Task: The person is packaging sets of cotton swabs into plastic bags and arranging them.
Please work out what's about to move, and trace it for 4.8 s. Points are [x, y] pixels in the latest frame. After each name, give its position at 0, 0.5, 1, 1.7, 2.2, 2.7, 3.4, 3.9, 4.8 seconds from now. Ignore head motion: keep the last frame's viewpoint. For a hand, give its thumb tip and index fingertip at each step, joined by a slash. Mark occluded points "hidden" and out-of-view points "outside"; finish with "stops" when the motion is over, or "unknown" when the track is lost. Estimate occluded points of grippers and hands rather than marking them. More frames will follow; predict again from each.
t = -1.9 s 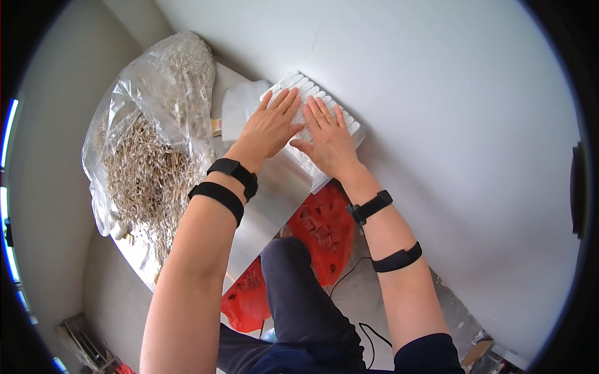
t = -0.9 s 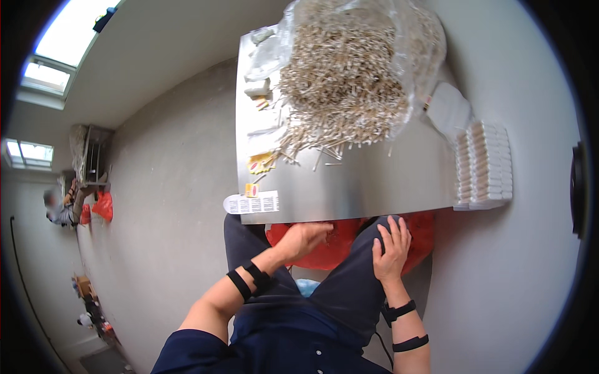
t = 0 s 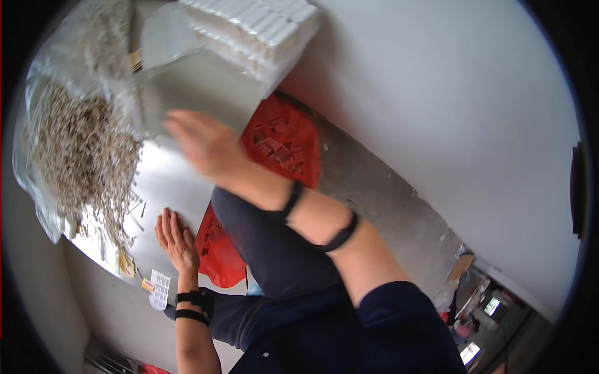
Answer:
clear plastic packaging bag: [168, 36] [168, 36] [168, 36] [168, 36] [168, 36] [168, 36] [159, 27] [154, 181] [209, 314]
red plastic bag of swab packs: [283, 142] [283, 142] [283, 149] [294, 147] [295, 161] stops
left hand: [184, 231]/[173, 212] [180, 234]/[169, 215] [192, 221]/[187, 195] [247, 217]/[256, 192] [242, 244]/[242, 224] [224, 270]/[220, 257] [227, 269]/[224, 256] [156, 259]/[185, 211] [175, 324]/[167, 326]
right hand: [186, 137]/[176, 118] [229, 133]/[234, 120] [325, 165]/[323, 162] [296, 189]/[294, 178] [224, 120]/[229, 118] [188, 49]/[189, 48] outside [217, 98]/[210, 78] [241, 312]/[223, 308]

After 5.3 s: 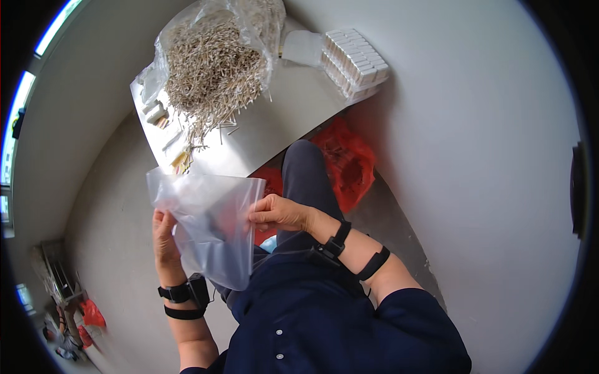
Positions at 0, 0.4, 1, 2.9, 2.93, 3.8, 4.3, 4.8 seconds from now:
clear plastic packaging bag: [212, 223] [266, 199] [282, 185] [266, 208] [267, 208] [271, 166] [237, 168] [214, 206]
left hand: [172, 208]/[175, 197] [269, 224]/[255, 205] [267, 211]/[267, 208] [237, 223]/[245, 224] [233, 214]/[243, 211] [263, 189]/[256, 172] [218, 165]/[216, 152] [211, 204]/[206, 190]
right hand: [251, 214]/[241, 219] [272, 200]/[278, 203] [263, 210]/[276, 211] [291, 179]/[283, 175] [296, 178]/[287, 173] [266, 174]/[266, 150] [251, 181]/[240, 176] [341, 178]/[333, 176]

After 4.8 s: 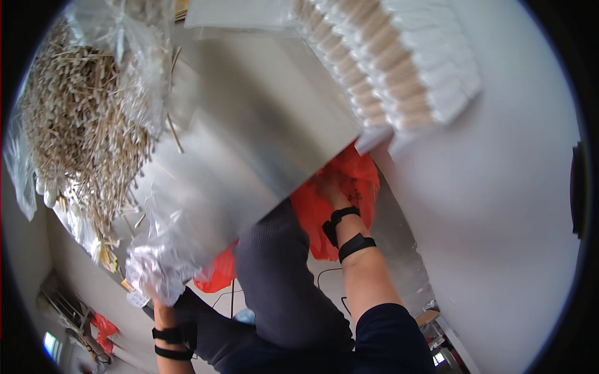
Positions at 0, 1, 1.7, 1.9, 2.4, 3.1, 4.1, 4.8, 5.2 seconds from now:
clear plastic packaging bag: [168, 257] [160, 301] [148, 293] [152, 292] [161, 295] [181, 230] [167, 289] [158, 285] [177, 270]
small pack of cotton swabs: hidden hidden hidden hidden hidden [344, 189] [187, 160] [165, 214] [185, 238]
small pack of cotton swabs: hidden hidden hidden hidden hidden [368, 204] [224, 118] stops
bunch of cotton swab packs: hidden hidden hidden hidden hidden [372, 206] [268, 112] [274, 107] [274, 107]
left hand: [164, 258]/[152, 246] [153, 292]/[139, 281] [146, 284]/[133, 272] [150, 274]/[138, 262] [151, 267]/[140, 254] [155, 242]/[156, 237] [158, 304]/[142, 290] [154, 297]/[136, 284] [187, 326]/[168, 302]
right hand: [324, 170]/[313, 167] [305, 165]/[296, 166] [314, 176]/[310, 175] [313, 168]/[310, 166] [301, 173]/[302, 168] [362, 216]/[371, 185] [244, 112]/[270, 72] [170, 226]/[176, 201] [167, 240]/[168, 225]

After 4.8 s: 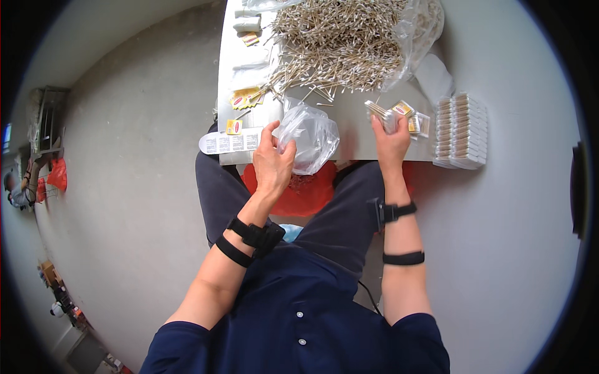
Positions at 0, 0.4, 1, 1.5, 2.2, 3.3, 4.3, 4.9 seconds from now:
clear plastic packaging bag: [307, 137] [325, 144] [331, 143] [323, 143] [325, 148] [306, 151] [273, 157] [272, 149]
small pack of cotton swabs: [380, 114] [327, 139] [319, 130] [310, 134] [304, 127] [293, 143] [283, 133] [291, 125]
left hand: [291, 142]/[278, 125] [327, 165]/[323, 146] [313, 157]/[317, 163] [305, 158]/[300, 158] [312, 168]/[307, 169] [303, 198]/[311, 186] [281, 142]/[284, 126] [283, 140]/[285, 122]
right hand: [368, 120]/[381, 116] [316, 130]/[315, 127] [306, 150]/[324, 118] [315, 144]/[314, 122] [312, 139]/[311, 110] [323, 151]/[330, 140] [306, 166]/[303, 161] [300, 165]/[302, 168]

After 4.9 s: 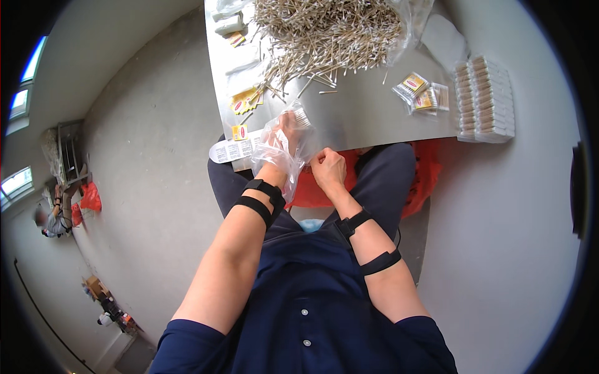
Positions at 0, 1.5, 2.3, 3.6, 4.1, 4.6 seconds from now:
clear plastic packaging bag: [285, 145] [299, 135] [300, 133] [318, 132] [310, 132] [303, 134]
small pack of cotton swabs: [297, 119] [314, 110] stops
small pack of cotton swabs: [411, 87] [411, 87] [410, 85] [314, 137] [310, 134] [306, 134]
left hand: [294, 133]/[292, 115] [304, 152]/[306, 125] [276, 157]/[258, 130] [295, 133]/[291, 130] [290, 150]/[293, 138] [308, 143]/[307, 137]
right hand: [314, 157]/[318, 160] [326, 131]/[330, 109] [407, 92]/[429, 78] [334, 137]/[321, 129] [325, 142]/[338, 129] [310, 160]/[320, 140]

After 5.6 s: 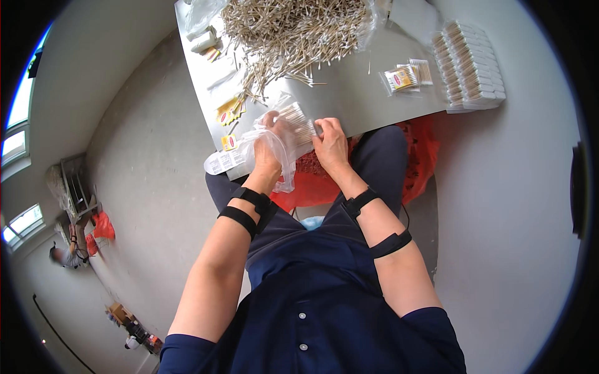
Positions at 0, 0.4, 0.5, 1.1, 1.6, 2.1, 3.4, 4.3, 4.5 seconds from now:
clear plastic packaging bag: [279, 138] [278, 139] [278, 139] [283, 134] [280, 130] [280, 131] [276, 128] [274, 127] [286, 123]
left hand: [287, 132]/[287, 125] [285, 140]/[284, 122] [291, 142]/[286, 120] [269, 115]/[281, 113] [266, 109]/[275, 109] [269, 123]/[270, 122] [270, 115]/[269, 116] [255, 154]/[240, 145] [259, 144]/[254, 132]
right hand: [315, 135]/[317, 122] [314, 137]/[317, 124] [314, 137]/[316, 124] [314, 136]/[316, 123] [311, 137]/[313, 125] [310, 138]/[311, 125] [311, 137]/[312, 124] [268, 171]/[259, 164] [282, 146]/[284, 141]

